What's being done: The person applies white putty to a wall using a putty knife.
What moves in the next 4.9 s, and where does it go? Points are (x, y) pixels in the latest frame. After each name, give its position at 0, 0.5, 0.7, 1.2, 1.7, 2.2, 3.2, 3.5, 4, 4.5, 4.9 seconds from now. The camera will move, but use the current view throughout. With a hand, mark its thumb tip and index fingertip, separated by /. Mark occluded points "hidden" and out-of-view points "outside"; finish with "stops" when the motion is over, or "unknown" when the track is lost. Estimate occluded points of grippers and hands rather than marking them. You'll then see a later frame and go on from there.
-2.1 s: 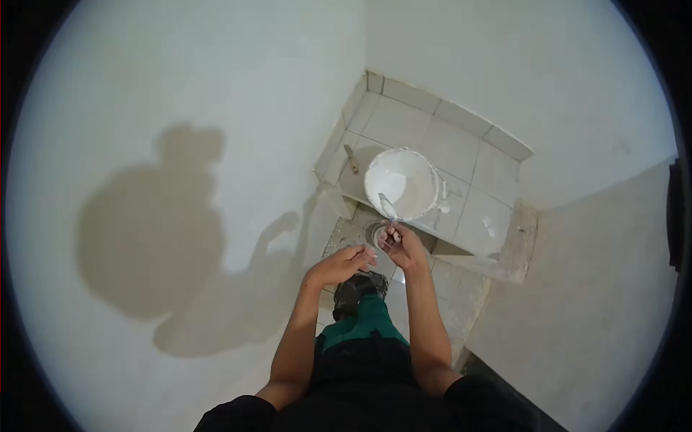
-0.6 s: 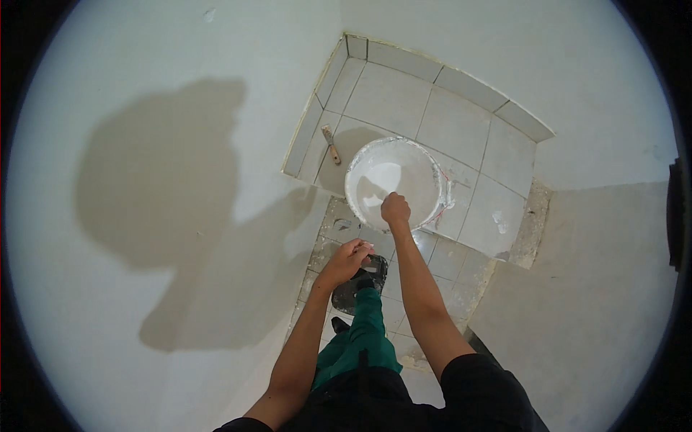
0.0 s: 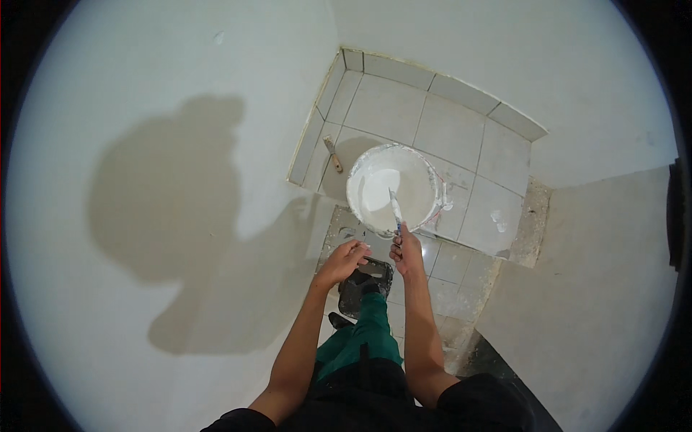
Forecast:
paint-covered brush with blue handle: (397, 212) (399, 212) (402, 213) (399, 220) (412, 213) (422, 196) (415, 200) (344, 219) (122, 354) hidden (100, 404)
left hand: (364, 247)/(368, 250) (361, 256)/(367, 258) (364, 256)/(370, 258) (368, 260)/(373, 262) (365, 260)/(370, 260) (357, 257)/(364, 255) (381, 262)/(385, 257) (335, 270)/(353, 270) (177, 406)/(178, 365) unknown
right hand: (404, 226)/(397, 233) (398, 228)/(389, 235) (401, 233)/(395, 236) (398, 239)/(388, 246) (411, 226)/(403, 243) (424, 213)/(403, 242) (423, 220)/(396, 238) (365, 248)/(350, 281) (160, 373)/(167, 384) unknown

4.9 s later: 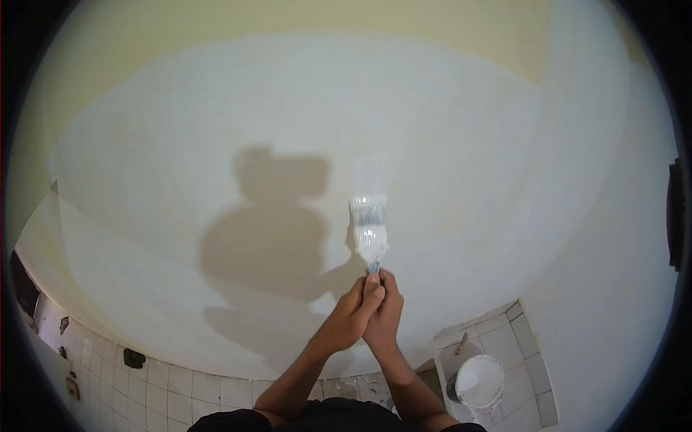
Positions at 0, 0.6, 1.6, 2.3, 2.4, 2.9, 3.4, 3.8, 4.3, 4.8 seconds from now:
paint-covered brush with blue handle: (371, 241) (407, 197) (383, 202) (357, 249) (368, 238) (369, 237) (404, 187) (354, 260) (362, 269) (390, 191)
left hand: (377, 288)/(383, 281) (388, 273)/(396, 248) (371, 287)/(389, 283) (341, 311)/(362, 297) (342, 303)/(361, 289) (364, 289)/(383, 298) (362, 264)/(387, 261) (360, 305)/(378, 314) (381, 324)/(400, 329) (419, 292)/(438, 270)
right hand: (374, 278)/(371, 274) (412, 254)/(418, 231) (383, 257)/(395, 231) (372, 292)/(361, 282) (382, 284)/(372, 273) (382, 273)/(372, 271) (408, 241)/(420, 218) (367, 303)/(371, 280) (383, 305)/(387, 286) (405, 256)/(418, 226)

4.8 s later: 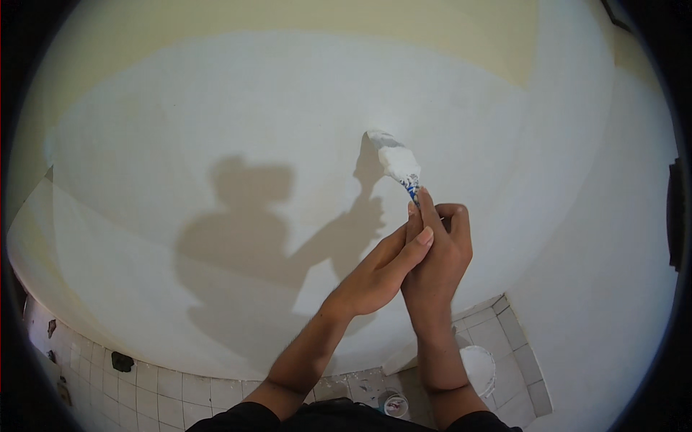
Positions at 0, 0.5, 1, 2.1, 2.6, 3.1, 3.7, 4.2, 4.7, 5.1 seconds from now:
paint-covered brush with blue handle: (400, 165) (377, 145) (343, 244) (334, 202) (334, 205) (364, 99) (354, 189) (363, 162) (368, 95) (339, 193)
left hand: (429, 231)/(436, 229) (387, 207)/(401, 209) (358, 284)/(363, 309) (340, 250)/(359, 271) (349, 239)/(359, 272) (375, 158)/(383, 205) (364, 243)/(359, 269) (369, 209)/(375, 232) (360, 170)/(375, 186) (350, 247)/(355, 262)
right hand: (413, 214)/(421, 191) (379, 200)/(388, 174) (351, 288)/(357, 259) (344, 260)/(350, 222) (349, 249)/(354, 216) (371, 163)/(382, 127) (362, 238)/(372, 210) (369, 212)/(377, 181) (374, 150)/(383, 121) (351, 233)/(356, 207)

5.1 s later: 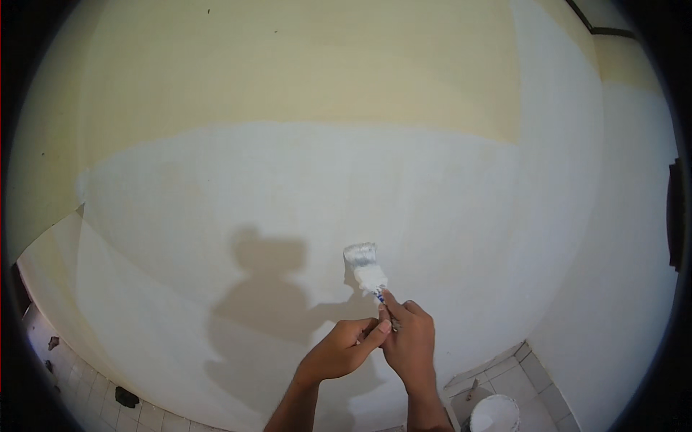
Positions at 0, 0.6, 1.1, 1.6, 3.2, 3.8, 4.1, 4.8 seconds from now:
paint-covered brush with blue handle: (371, 278) (373, 224) (366, 192) (413, 204) (375, 310) (376, 269) (365, 276) (365, 295)
left hand: (383, 327)/(386, 338) (370, 284)/(379, 299) (361, 277)/(374, 297) (372, 286)/(390, 309) (368, 333)/(374, 354) (378, 335)/(371, 310) (356, 339)/(352, 320) (356, 342)/(366, 342)
right hand: (383, 313)/(386, 290) (380, 265)/(386, 247) (373, 240)/(379, 215) (418, 253)/(425, 229) (381, 336)/(373, 340) (384, 303)/(375, 306) (370, 309)/(361, 311) (370, 326)/(364, 329)

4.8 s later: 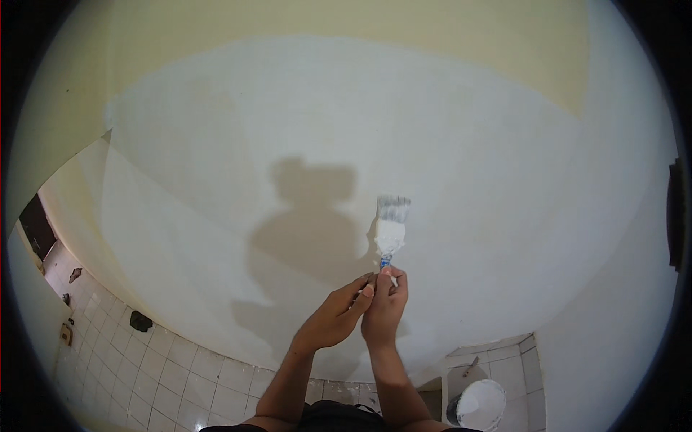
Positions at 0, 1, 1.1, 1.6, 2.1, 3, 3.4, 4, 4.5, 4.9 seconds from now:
paint-covered brush with blue handle: (389, 237) (411, 268) (412, 268) (433, 204) (395, 247) (391, 221) (411, 179) (376, 265) (444, 191) (413, 263)
left hand: (368, 286)/(379, 289) (393, 301)/(401, 306) (390, 299)/(396, 308) (364, 284)/(390, 282) (378, 286)/(394, 298) (397, 245)/(401, 272) (411, 221)/(423, 246) (384, 289)/(392, 310) (454, 219)/(456, 249) (422, 287)/(428, 302)
right hand: (387, 272)/(381, 274) (412, 293)/(400, 298) (412, 298)/(401, 301) (422, 263)/(435, 243) (393, 300)/(409, 270) (391, 275)/(405, 239) (407, 257)/(424, 215) (379, 316)/(388, 288) (445, 253)/(458, 217) (417, 312)/(426, 283)

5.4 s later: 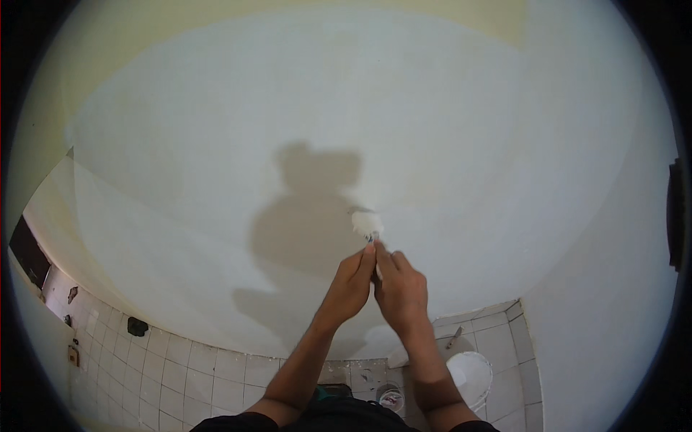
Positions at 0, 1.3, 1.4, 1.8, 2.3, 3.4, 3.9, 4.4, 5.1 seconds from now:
paint-covered brush with blue handle: (368, 225) (330, 229) (324, 245) (306, 203) (270, 168) (255, 138) (265, 238) (262, 125) (267, 209)
left hand: (371, 244)/(384, 266) (325, 263)/(340, 280) (320, 274)/(332, 290) (308, 237)/(319, 257) (262, 213)/(275, 232) (256, 190)/(272, 212) (269, 268)/(281, 285) (262, 173)/(277, 198) (271, 250)/(279, 263)
right hand: (380, 272)/(378, 243) (337, 289)/(335, 256) (331, 300)/(329, 269) (326, 262)/(316, 224) (286, 239)/(277, 199) (284, 214)/(267, 169) (282, 292)/(278, 256) (290, 205)/(275, 156) (283, 273)/(279, 236)

